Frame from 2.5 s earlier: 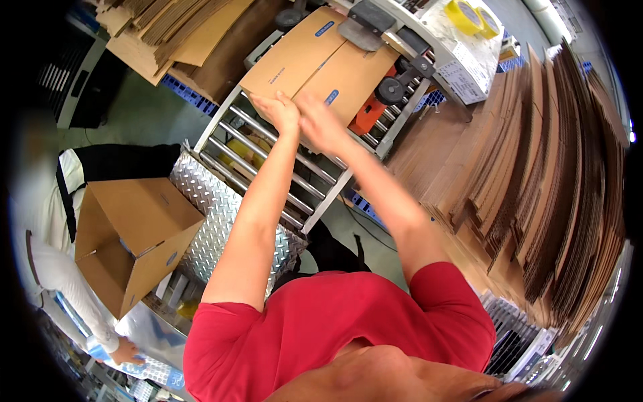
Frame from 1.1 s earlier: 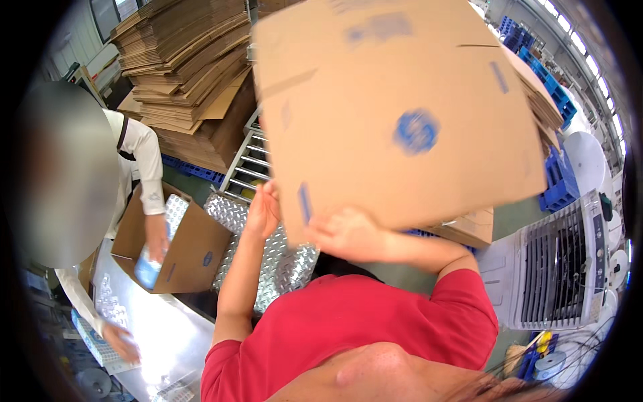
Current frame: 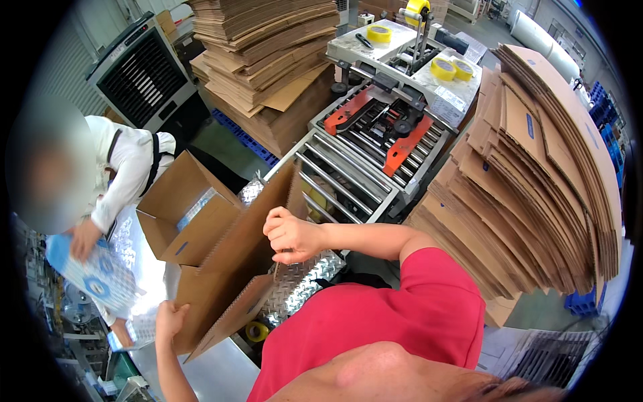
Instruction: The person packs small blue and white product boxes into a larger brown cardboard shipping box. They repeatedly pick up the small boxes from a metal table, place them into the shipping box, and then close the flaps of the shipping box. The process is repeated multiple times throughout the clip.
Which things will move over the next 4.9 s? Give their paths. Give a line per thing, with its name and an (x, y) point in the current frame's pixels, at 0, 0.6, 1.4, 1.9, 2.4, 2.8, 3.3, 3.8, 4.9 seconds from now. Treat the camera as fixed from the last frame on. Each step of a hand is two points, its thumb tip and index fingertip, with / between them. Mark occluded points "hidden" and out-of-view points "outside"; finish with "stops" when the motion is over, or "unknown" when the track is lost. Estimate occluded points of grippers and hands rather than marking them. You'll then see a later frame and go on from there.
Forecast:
brown cardboard shipping box: (236, 271) (231, 283) (293, 246) (282, 254) (271, 249) (252, 258) (223, 279) stops
blue and white product box: hidden (137, 342) (137, 342) (137, 342) (137, 342) (139, 345) (171, 333) (195, 337) (268, 206)
blue and white product box: hidden hidden hidden hidden hidden (93, 387) (93, 387) (123, 355) (138, 277)
left hand: (186, 307)/(182, 309) (205, 323)/(189, 293) (249, 297)/(242, 278) (264, 288)/(242, 273) (256, 297)/(255, 302) (131, 326)/(126, 329) (209, 349)/(199, 337) (128, 327)/(122, 328) (165, 311)/(136, 300)
right hand: (278, 263)/(286, 252) (213, 274)/(198, 269) (346, 194)/(337, 204) (319, 215)/(307, 184) (305, 217)/(299, 210) (277, 229)/(270, 216) (217, 286)/(189, 288) (203, 325)/(183, 336) (297, 207)/(281, 205)

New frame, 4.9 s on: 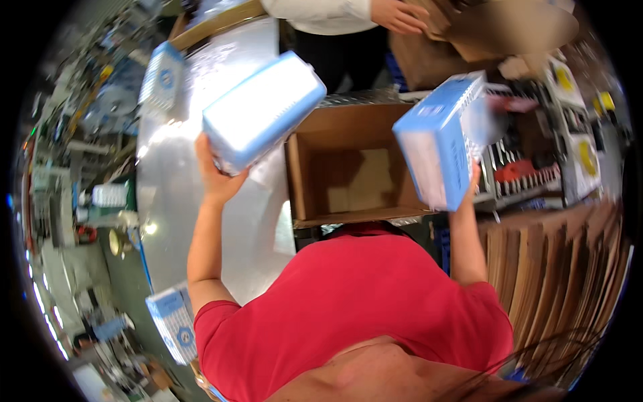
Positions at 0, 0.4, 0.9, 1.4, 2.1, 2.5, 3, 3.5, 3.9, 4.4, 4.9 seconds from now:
blue and white product box: (442, 136) (439, 121) (353, 182) (350, 181) (350, 181) (350, 181) (350, 181) (350, 181) (350, 181) hidden hidden
blue and white product box: (263, 111) (339, 219) (348, 208) (348, 208) (348, 208) (348, 208) (348, 208) (348, 208) (348, 208) (348, 208) hidden
blue and white product box: (109, 195) (109, 195) (109, 195) (163, 189) (205, 229) (204, 222) (213, 214) (232, 235) (465, 140) (340, 176) (353, 175)
blue and white product box: hidden hidden hidden (81, 218) (81, 218) (81, 218) (146, 184) (198, 209) (251, 149) (317, 193) (355, 219)
left hand: (246, 166)/(217, 136) (350, 216)/(347, 199) (264, 173)/(252, 158) (220, 220)/(199, 196) (239, 203)/(242, 210) (186, 174)/(180, 171) (182, 180)/(178, 172) (220, 197)/(199, 165) (241, 198)/(208, 165) (360, 199)/(358, 187) (275, 262)/(262, 253)
right hand: (469, 159)/(450, 143) (442, 176)/(440, 144) (375, 194)/(351, 178) (273, 185)/(242, 172) (270, 209)/(232, 197) (270, 208)/(232, 196) (270, 210)/(233, 199) (273, 218)/(241, 215) (494, 160)/(474, 147) (399, 197)/(387, 166) (358, 180)/(343, 159)

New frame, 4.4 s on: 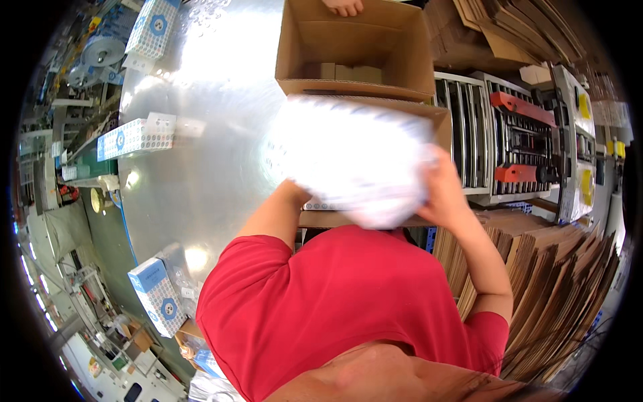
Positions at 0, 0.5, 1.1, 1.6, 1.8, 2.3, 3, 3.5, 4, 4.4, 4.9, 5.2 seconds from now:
blue and white product box: (357, 161) (357, 148) (354, 143) (358, 159) stops
blue and white product box: (333, 176) (365, 199) stops
blue and white product box: (139, 137) (139, 137) (139, 137) (139, 137) (139, 137) (139, 137) (139, 137) (205, 143) (236, 162) (248, 178) (327, 128) (489, 151)
blue and white product box: hidden hidden hidden hidden (111, 167) (111, 167) (111, 167) (111, 167) (124, 164) (162, 202) (187, 219) (416, 144)
small clear plastic hooks: hidden (198, 294) (206, 299) (230, 272) (278, 247) (333, 154) hidden hidden hidden hidden hidden hidden
left hand: (362, 176)/(360, 161) (267, 237)/(253, 227) (217, 292)/(213, 298) (220, 242)/(232, 239) (261, 188)/(297, 187) (277, 166)/(301, 167) (263, 158)/(266, 149) (213, 170)/(189, 140) (140, 154)/(116, 138) (179, 211)/(190, 194) (212, 204)/(194, 179) (324, 168)/(331, 120)
right hand: (413, 191)/(410, 157) (360, 153)/(347, 128) (369, 149)/(359, 138) (252, 245)/(219, 237) (274, 210)/(263, 203) (333, 134)/(334, 134) (336, 163)/(335, 165) (285, 167)/(257, 150) (265, 181)/(236, 185) (266, 173)/(231, 180) (408, 184)/(395, 118) (506, 165)/(495, 148)

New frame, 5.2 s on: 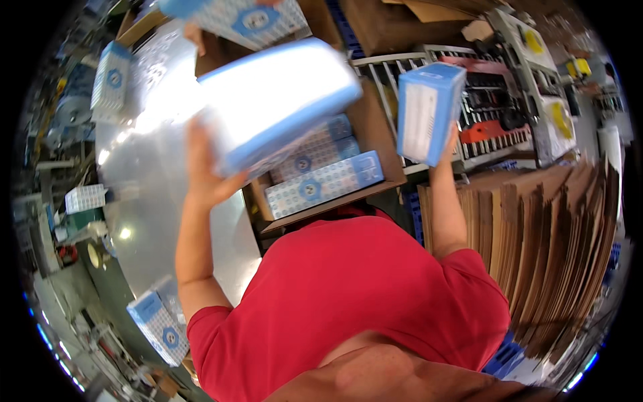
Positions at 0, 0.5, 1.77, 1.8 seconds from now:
brown cardboard shipping box: (321, 161) (321, 161) (360, 139) (361, 135)
blue and white product box: (430, 111) (310, 124) (365, 117) (365, 117)
blue and white product box: (276, 106) (319, 184) (385, 149) (385, 149)
left hand: (250, 163)/(237, 118) (309, 173)/(313, 162) (348, 164)/(349, 143) (347, 152)/(348, 133)
right hand: (453, 120)/(438, 108) (337, 145)/(308, 116) (419, 179)/(399, 140) (414, 163)/(404, 121)

